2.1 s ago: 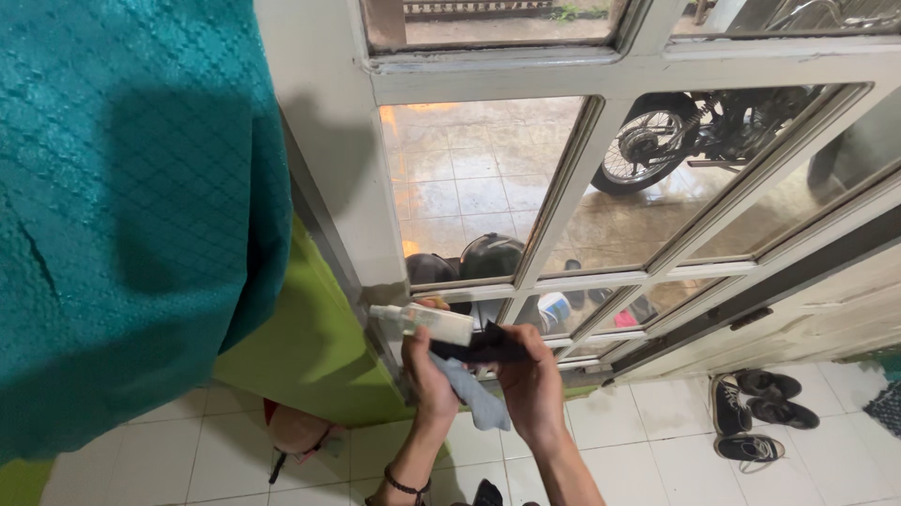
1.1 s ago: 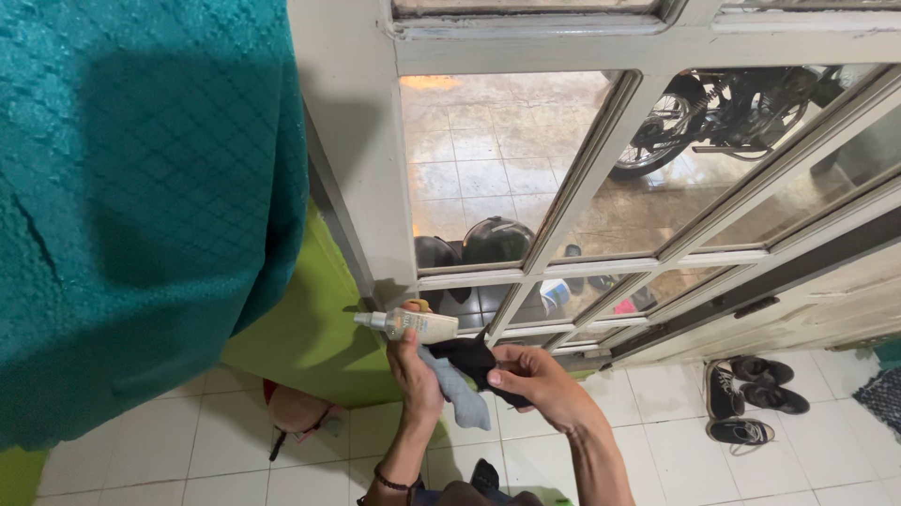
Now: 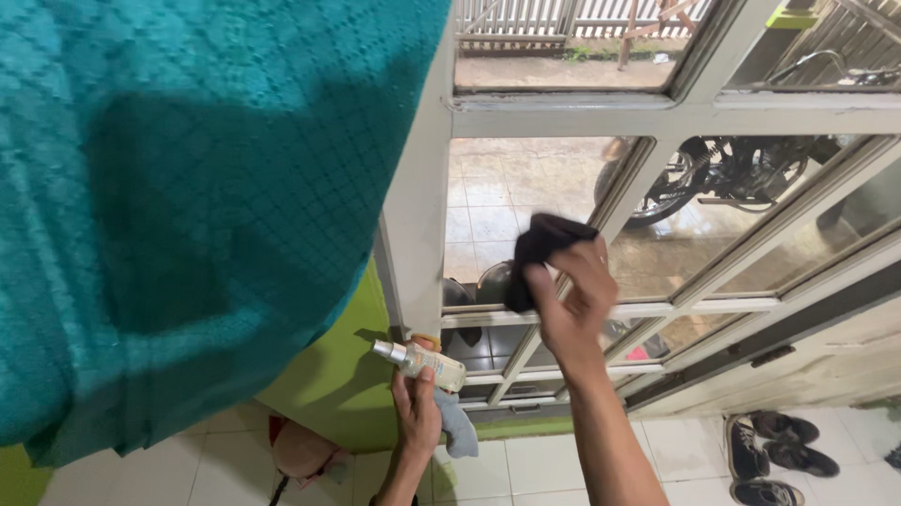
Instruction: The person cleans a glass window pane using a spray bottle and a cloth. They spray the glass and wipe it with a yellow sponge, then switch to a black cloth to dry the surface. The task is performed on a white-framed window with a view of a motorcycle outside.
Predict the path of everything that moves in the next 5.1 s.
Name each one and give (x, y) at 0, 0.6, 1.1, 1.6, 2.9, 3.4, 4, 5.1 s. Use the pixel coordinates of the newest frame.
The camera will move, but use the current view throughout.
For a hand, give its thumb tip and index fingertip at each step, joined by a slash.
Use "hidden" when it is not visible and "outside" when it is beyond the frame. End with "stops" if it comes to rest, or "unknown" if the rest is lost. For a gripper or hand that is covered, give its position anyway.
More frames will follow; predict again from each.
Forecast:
black cloth: (542, 250) (480, 169) (573, 168) (580, 179) (567, 181) (569, 190) (537, 183) (544, 215)
clear spray bottle with yellow sponge and gray cloth: (428, 367) (428, 367) (431, 362) (410, 346) (419, 332) stops
left hand: (426, 369)/(425, 348) (426, 371)/(422, 350) (429, 366)/(427, 346) (412, 354)/(406, 325) (432, 340)/(426, 313) stops
right hand: (528, 267)/(547, 264) (413, 232)/(449, 176) (473, 205)/(545, 166) (500, 219)/(552, 178) (478, 230)/(533, 186) (483, 233)/(535, 196) (457, 235)/(506, 183) (474, 256)/(517, 212)

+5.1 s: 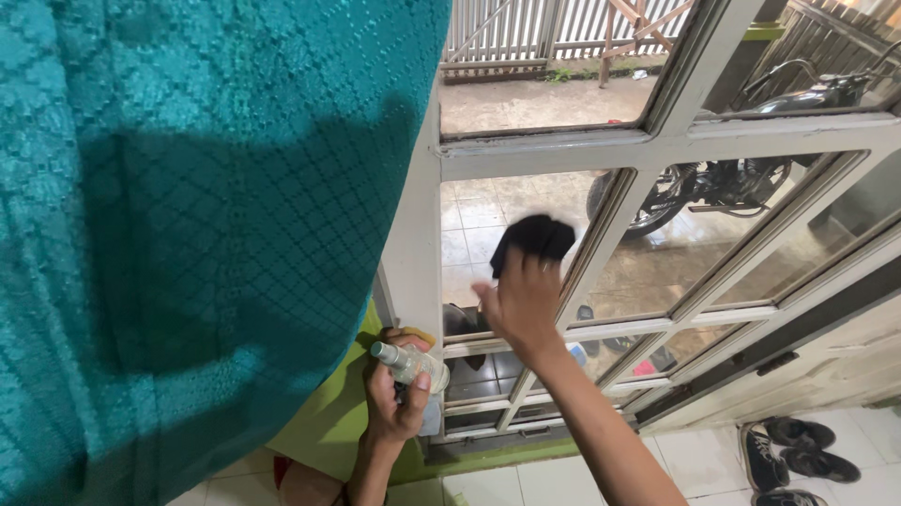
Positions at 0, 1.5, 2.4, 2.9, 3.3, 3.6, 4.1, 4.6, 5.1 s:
black cloth: (535, 240) (521, 256) (560, 259) (481, 264) (509, 214) (466, 302) (479, 275) (569, 217) (554, 271)
right hand: (469, 285)/(509, 238) (462, 299)/(507, 252) (493, 283)/(541, 255) (436, 311)/(464, 273) (446, 267)/(478, 234) (432, 342)/(454, 309) (433, 314)/(460, 275) (497, 262)/(543, 220) (495, 295)/(534, 261)

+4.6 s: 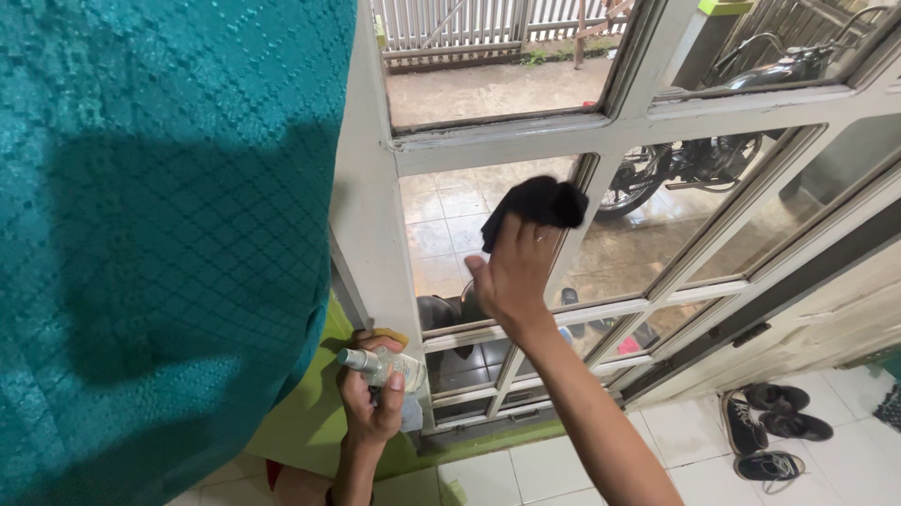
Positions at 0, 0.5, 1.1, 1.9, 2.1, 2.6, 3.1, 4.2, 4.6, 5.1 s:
black cloth: (538, 205) (527, 259) (511, 280) (545, 199) (456, 233) (464, 205) (444, 255) (480, 195) (486, 197) (524, 195)
right hand: (469, 254)/(513, 210) (470, 287)/(508, 251) (454, 311)/(495, 274) (465, 246)/(512, 207) (408, 288)/(441, 241) (404, 267)/(437, 225) (405, 308)/(428, 258) (396, 239)/(441, 200) (399, 244)/(448, 201) (452, 238)/(499, 203)

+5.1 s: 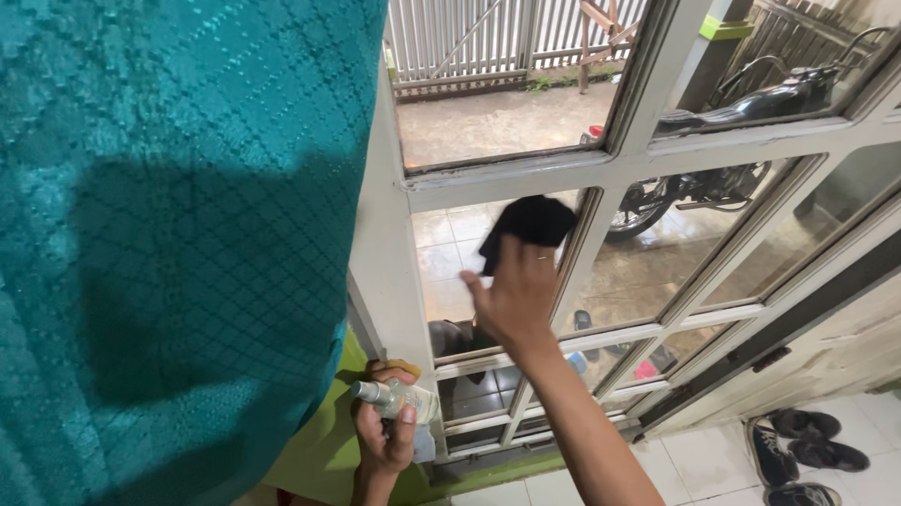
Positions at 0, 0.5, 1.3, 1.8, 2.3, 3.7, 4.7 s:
black cloth: (531, 225) (525, 293) (557, 228) (557, 213) (541, 233) (451, 275) (528, 298)
right hand: (460, 268)/(506, 233) (465, 329)/(507, 292) (468, 271)/(539, 223) (463, 249)/(526, 216) (456, 277)/(505, 237) (400, 329)/(430, 291) (477, 326)/(509, 292)

